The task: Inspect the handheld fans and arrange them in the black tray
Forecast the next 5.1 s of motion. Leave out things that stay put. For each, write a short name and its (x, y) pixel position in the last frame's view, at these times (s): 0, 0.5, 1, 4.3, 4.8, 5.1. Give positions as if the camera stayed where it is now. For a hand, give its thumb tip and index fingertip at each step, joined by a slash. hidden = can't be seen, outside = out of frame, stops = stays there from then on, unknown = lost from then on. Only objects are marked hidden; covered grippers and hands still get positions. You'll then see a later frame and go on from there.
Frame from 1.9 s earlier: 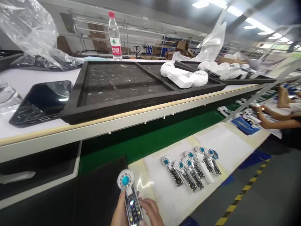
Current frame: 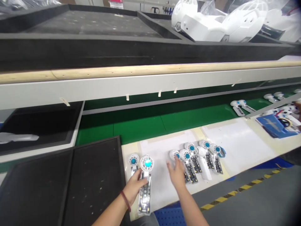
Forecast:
white handheld fan with blue hub: (145, 183) (125, 185) (88, 196) hidden outside outside
white handheld fan with blue hub: (178, 163) (171, 170) (146, 187) hidden (12, 192) (12, 192)
white handheld fan with blue hub: (189, 165) (189, 165) (189, 165) (158, 175) outside outside
white handheld fan with blue hub: (194, 157) (194, 157) (194, 157) (156, 152) (149, 176) (120, 191)
left hand: (149, 179)/(147, 168) (119, 163)/(133, 175) (83, 168)/(98, 182) unknown
right hand: (169, 163)/(173, 157) (164, 169)/(167, 165) (143, 169)/(137, 165) (156, 177)/(162, 162) (143, 183)/(153, 163) unknown

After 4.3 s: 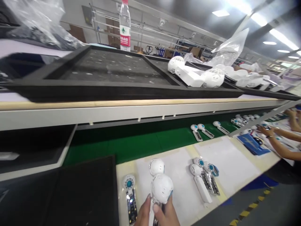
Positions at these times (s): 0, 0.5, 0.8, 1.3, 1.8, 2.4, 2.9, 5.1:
white handheld fan with blue hub: (160, 198) outside outside outside outside hidden outside hidden
white handheld fan with blue hub: (157, 171) (149, 200) (118, 221) outside outside outside outside hidden
white handheld fan with blue hub: (196, 132) (196, 132) (196, 132) (196, 132) (196, 132) (196, 132) hidden (144, 162)
white handheld fan with blue hub: (206, 131) (206, 131) (206, 131) (206, 131) (206, 131) (206, 131) hidden (150, 155)
right hand: (158, 200)/(162, 183) (148, 206)/(156, 182) unknown

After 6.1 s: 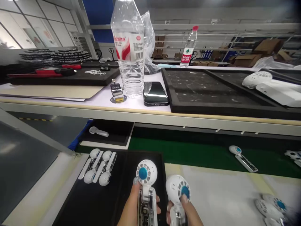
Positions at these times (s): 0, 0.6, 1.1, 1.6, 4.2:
white handheld fan with blue hub: (178, 186) (178, 186) (178, 186) (178, 186) (171, 185)
white handheld fan with blue hub: (147, 191) (127, 198) (125, 179) (127, 166) (129, 162)
white handheld fan with blue hub: (178, 200) (156, 208) (150, 192) (138, 174) (135, 165)
left hand: (137, 174)/(151, 178) (126, 184)/(138, 180) (128, 175)/(137, 170) (133, 168)/(131, 169) (166, 150)/(166, 146)
right hand: (179, 188)/(164, 197) (163, 174)/(151, 173) (159, 163)/(144, 170) (142, 177)/(133, 175) (168, 218)/(178, 169)

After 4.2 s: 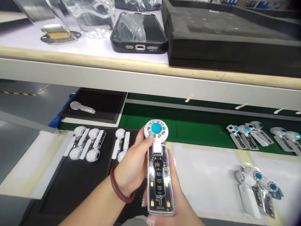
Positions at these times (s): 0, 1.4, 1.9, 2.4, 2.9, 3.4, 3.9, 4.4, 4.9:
white handheld fan with blue hub: (159, 168) (167, 164) stops
white handheld fan with blue hub: (247, 193) (249, 181) (241, 177) (205, 171) (203, 173) (186, 170) (132, 164) (103, 173) (117, 178)
white handheld fan with blue hub: (258, 185) (258, 185) (246, 170) (212, 166) (214, 171) (227, 175) (161, 164) (147, 174) (148, 183)
right hand: (147, 220)/(168, 155) (240, 184)/(262, 190) (236, 184)/(244, 179) (203, 179)/(204, 172) (216, 182)/(217, 174) (242, 176)/(213, 165) (174, 154)/(155, 158) (156, 159)/(143, 159) (161, 159)/(141, 158)

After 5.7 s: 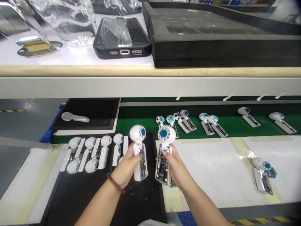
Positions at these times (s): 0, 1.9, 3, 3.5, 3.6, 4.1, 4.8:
white handheld fan with blue hub: (139, 153) hidden (123, 155) stops
soccer-ball pattern handheld fan: (160, 122) hidden (136, 151) (126, 166) (123, 171) (104, 202) outside
soccer-ball pattern handheld fan: (172, 124) hidden hidden (189, 160) stops
white handheld fan with blue hub: hidden hidden (159, 120) (145, 118) (143, 118) (156, 148) outside
left hand: (141, 157)/(142, 144) (155, 123)/(152, 121) (128, 151)/(125, 144) unknown

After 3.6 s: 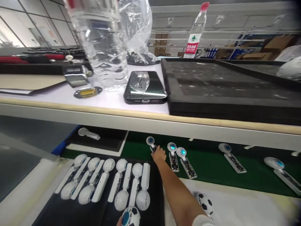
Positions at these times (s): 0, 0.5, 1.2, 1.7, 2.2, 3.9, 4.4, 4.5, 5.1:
soccer-ball pattern handheld fan: (122, 214) outside outside hidden outside outside stops
white handheld fan with blue hub: (152, 145) (165, 190) hidden hidden outside outside stops
white handheld fan with blue hub: (173, 156) (173, 156) (173, 156) (173, 156) (173, 156) (108, 198) outside outside outside
white handheld fan with blue hub: (186, 162) (186, 162) (186, 162) (186, 162) (186, 162) (130, 191) outside outside outside
right hand: (152, 152)/(156, 147) (165, 178)/(161, 170) outside outside outside outside/(100, 201) unknown

